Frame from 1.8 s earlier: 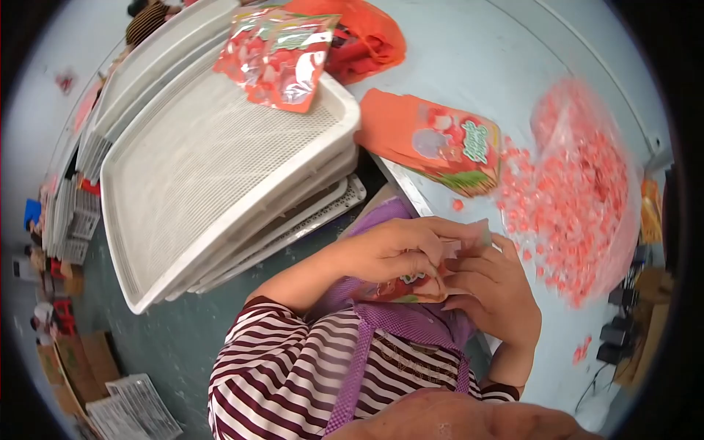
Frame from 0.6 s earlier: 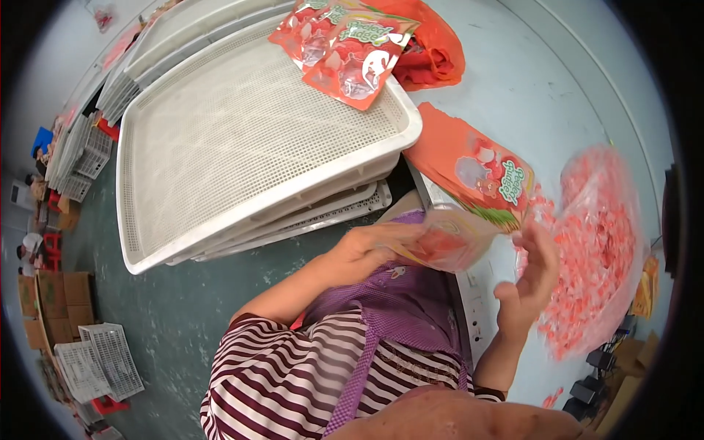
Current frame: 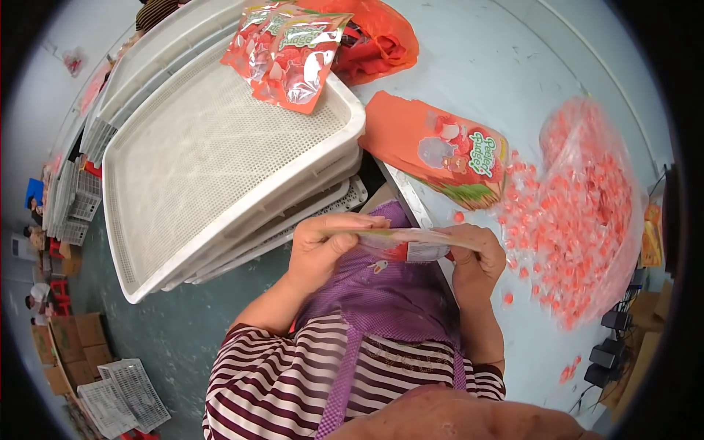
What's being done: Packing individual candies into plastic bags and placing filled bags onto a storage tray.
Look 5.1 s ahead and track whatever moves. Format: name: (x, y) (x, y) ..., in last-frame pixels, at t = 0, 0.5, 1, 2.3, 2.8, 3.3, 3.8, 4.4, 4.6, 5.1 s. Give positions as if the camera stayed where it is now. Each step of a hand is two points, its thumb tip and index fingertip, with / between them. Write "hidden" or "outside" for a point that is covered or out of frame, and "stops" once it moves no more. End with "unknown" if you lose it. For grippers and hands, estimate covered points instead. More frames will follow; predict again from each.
red lychee candy pouch: (400, 243) (410, 250) (406, 247) (379, 232) (394, 257) (400, 257) (400, 272) (406, 279) (397, 263) (282, 47)
left hand: (352, 241)/(367, 223) (374, 246)/(385, 235) (375, 269)/(387, 235) (349, 257)/(358, 222) (374, 271)/(380, 236) (381, 270)/(387, 254) (399, 275)/(408, 261) (382, 284)/(397, 240) (377, 293)/(390, 271) (303, 84)/(259, 45)
right hand: (450, 241)/(446, 235) (450, 250)/(450, 241) (458, 253)/(460, 233) (434, 232)/(455, 193) (439, 252)/(437, 242) (432, 264)/(438, 255) (438, 264)/(431, 260) (461, 262)/(455, 254) (466, 255)/(465, 239) (490, 245)/(496, 232)

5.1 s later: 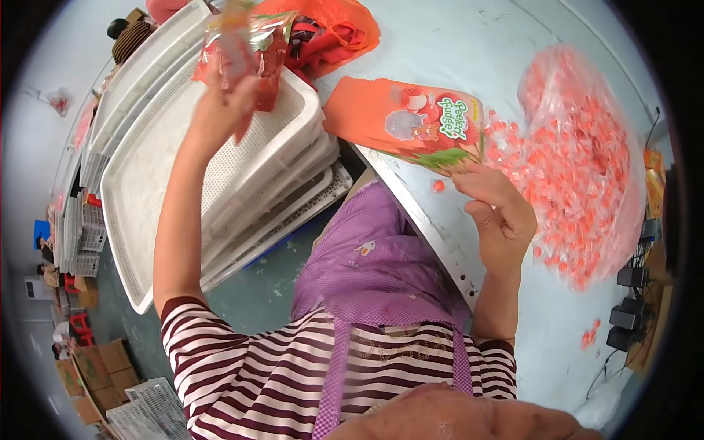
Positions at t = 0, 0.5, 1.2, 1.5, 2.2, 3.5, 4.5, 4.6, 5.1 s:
red lychee candy pouch: (233, 55) (294, 67) (287, 77) stops
red lychee candy pouch: (420, 117) (420, 117) (421, 117) (429, 116) (431, 151) (410, 150) (389, 167) (388, 169) (348, 94)
left hand: (255, 84)/(214, 58) (287, 108)/(265, 88) (276, 112)/(251, 66) (326, 160)/(308, 88) (399, 184)/(404, 155) (397, 207)/(388, 201) (373, 231)/(389, 230) (369, 226)/(381, 221) (380, 140)/(384, 127)
right hand: (459, 202)/(463, 188) (482, 186)/(482, 172) (454, 133)/(482, 125) (458, 136)/(490, 115) (466, 178)/(458, 182) (392, 220)/(404, 207) (416, 218)/(424, 177) (416, 219)/(420, 178) (482, 251)/(512, 233)

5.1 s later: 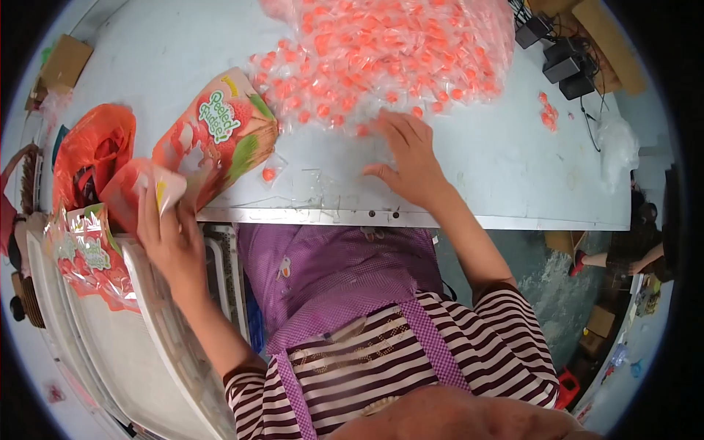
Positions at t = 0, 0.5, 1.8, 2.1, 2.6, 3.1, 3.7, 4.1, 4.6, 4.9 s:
red lychee candy pouch: (145, 192) (165, 178) stops
bunch of wrapped red candies: hidden hidden (423, 151) (423, 151) (424, 149) (484, 156) (495, 160) (507, 165) (518, 167) (518, 167)
left hand: (184, 208)/(173, 200) (205, 153)/(198, 158) (201, 153)/(196, 153) stops
right hand: (365, 169)/(371, 126) (386, 162)/(385, 139) (498, 160)/(492, 151) (452, 169)/(467, 147) (408, 174)/(410, 148) (414, 142)/(424, 118) (443, 162)/(443, 147) (466, 169)/(461, 155) (476, 151)/(479, 134) (447, 94)/(462, 75)

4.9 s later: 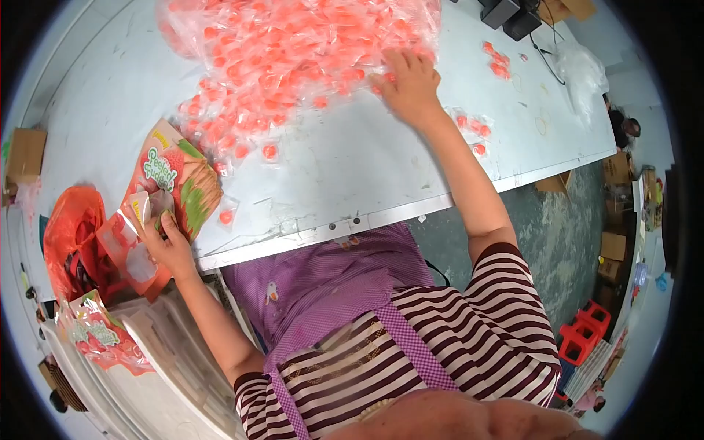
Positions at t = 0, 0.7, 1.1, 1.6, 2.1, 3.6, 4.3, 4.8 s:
left hand: (161, 214)/(156, 217) (160, 213)/(155, 215) (161, 214)/(156, 217) (160, 214)/(153, 213) (154, 211)/(141, 197) (199, 191)/(183, 181) (212, 188)/(196, 173) (224, 179)/(211, 160)
right hand: (379, 78)/(389, 53) (427, 111)/(423, 96) (404, 135)/(401, 117) (406, 187)/(420, 192) (399, 172)/(417, 190) (581, 395)/(584, 414) outside/(562, 436) outside/(576, 426)

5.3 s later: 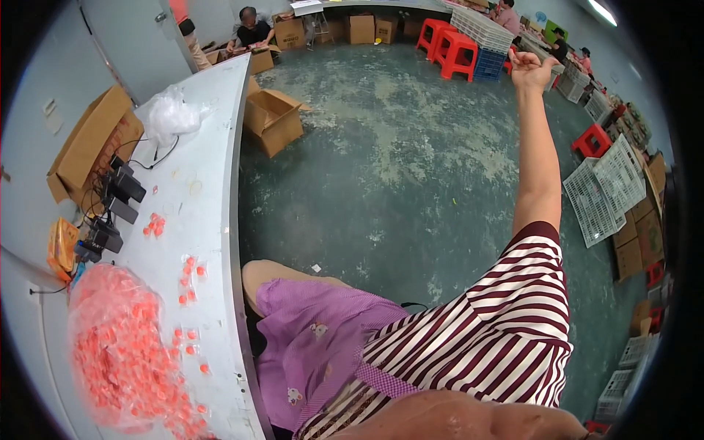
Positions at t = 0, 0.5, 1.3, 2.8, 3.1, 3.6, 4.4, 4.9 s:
left hand: (203, 434)/(190, 434) (182, 418)/(169, 417) outside outside stops
right hand: (555, 65)/(524, 59) (416, 143)/(401, 172) (222, 291)/(204, 278) (202, 332)/(189, 332) (192, 335)/(181, 333) (206, 358)/(189, 354) (198, 359)/(188, 360) (195, 350)/(185, 346)

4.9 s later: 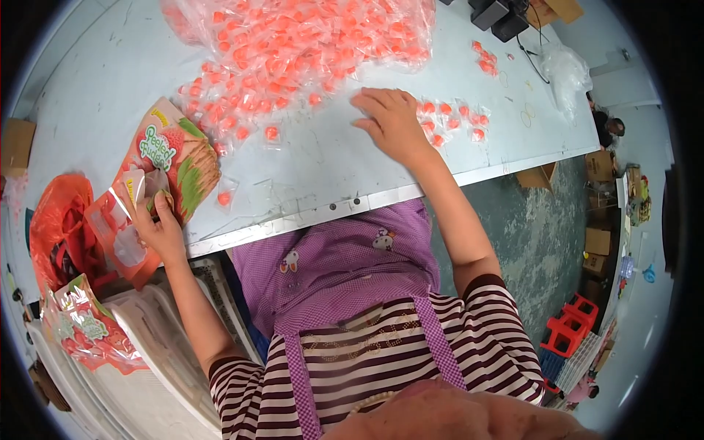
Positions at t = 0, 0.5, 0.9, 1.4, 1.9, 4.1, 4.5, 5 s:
bunch of wrapped red candies: (452, 119) (452, 119) (452, 119) (452, 119) (452, 119) (452, 119) (431, 121) (422, 120)
right hand: (361, 119)/(364, 104) (317, 113)/(320, 93) (347, 133)/(345, 117) (367, 132)/(369, 114) (370, 124)/(376, 107) (369, 125)/(369, 111) (469, 134)/(478, 113) (468, 121)/(468, 108)

